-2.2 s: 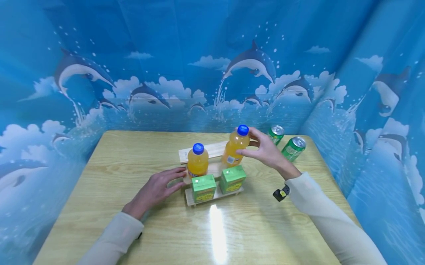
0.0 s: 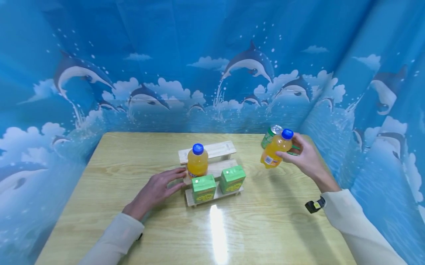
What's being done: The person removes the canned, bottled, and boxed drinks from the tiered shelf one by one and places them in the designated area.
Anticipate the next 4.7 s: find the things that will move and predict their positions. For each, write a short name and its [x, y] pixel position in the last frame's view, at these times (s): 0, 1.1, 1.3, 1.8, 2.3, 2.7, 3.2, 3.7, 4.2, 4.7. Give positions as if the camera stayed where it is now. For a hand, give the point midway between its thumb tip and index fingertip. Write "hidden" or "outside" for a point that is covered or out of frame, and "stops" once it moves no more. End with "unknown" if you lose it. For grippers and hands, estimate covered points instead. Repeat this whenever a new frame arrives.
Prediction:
orange soda bottle with blue cap: [276, 149] [294, 154] [297, 155] [304, 157] [311, 159] [315, 160] stops
right hand: [278, 143] [298, 148] [302, 149] [309, 151] [315, 152] [321, 153] stops

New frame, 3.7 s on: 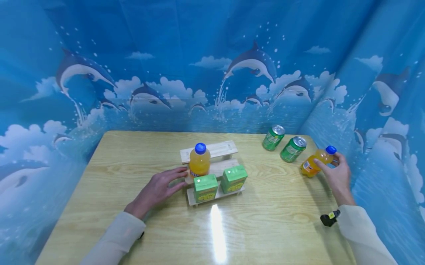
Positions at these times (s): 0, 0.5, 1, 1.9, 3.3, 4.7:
right hand: [325, 154] [324, 155] [323, 155] [324, 149] [302, 132] [255, 131]

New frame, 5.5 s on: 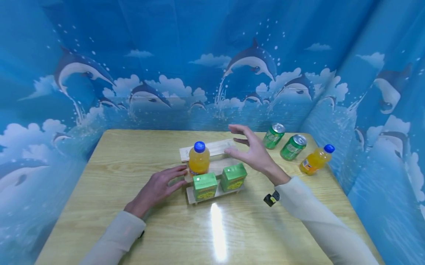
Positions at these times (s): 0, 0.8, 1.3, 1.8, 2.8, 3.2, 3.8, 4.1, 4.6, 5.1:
orange soda bottle with blue cap: [199, 159] [199, 159] [199, 159] [199, 159] [200, 157] [204, 154] [213, 144] [218, 140] [231, 131] [243, 122]
right hand: [227, 138] [204, 146] [198, 151] [196, 155] [199, 153] [203, 148] [213, 139] [219, 133] [233, 123] [246, 115]

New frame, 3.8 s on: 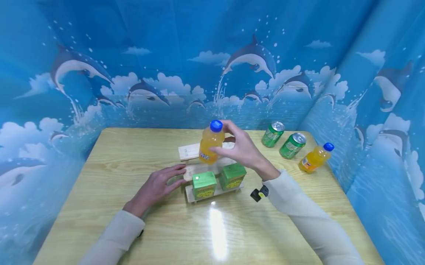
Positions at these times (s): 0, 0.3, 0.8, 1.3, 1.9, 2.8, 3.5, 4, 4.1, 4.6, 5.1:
orange soda bottle with blue cap: [212, 143] [217, 138] [230, 129] [242, 120] [251, 119] [254, 121] [253, 125] [253, 128] [253, 129] stops
right hand: [211, 137] [218, 131] [232, 121] [245, 113] [253, 110] [258, 113] [258, 118] [256, 121] stops

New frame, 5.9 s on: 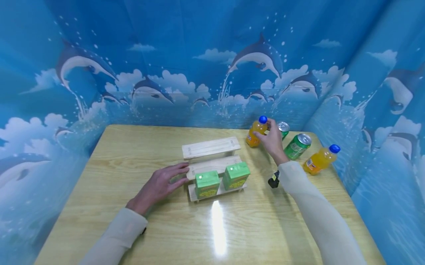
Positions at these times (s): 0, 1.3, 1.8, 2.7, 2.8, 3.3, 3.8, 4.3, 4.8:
right hand: [260, 125] [267, 118] [266, 123] [253, 141] [251, 144] [241, 160] [237, 168] stops

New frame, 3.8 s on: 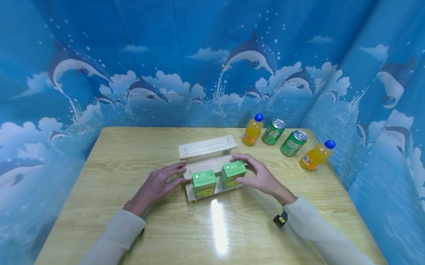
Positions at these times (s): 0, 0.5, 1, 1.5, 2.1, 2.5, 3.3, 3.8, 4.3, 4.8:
green juice box: [232, 174] [233, 175] [233, 175] [234, 175] [242, 171] [248, 167] [263, 157] [268, 154] [274, 150] [276, 147]
right hand: [234, 167] [233, 170] [233, 170] [235, 170] [243, 164] [251, 160] [267, 150] [273, 146] [279, 142] [281, 139]

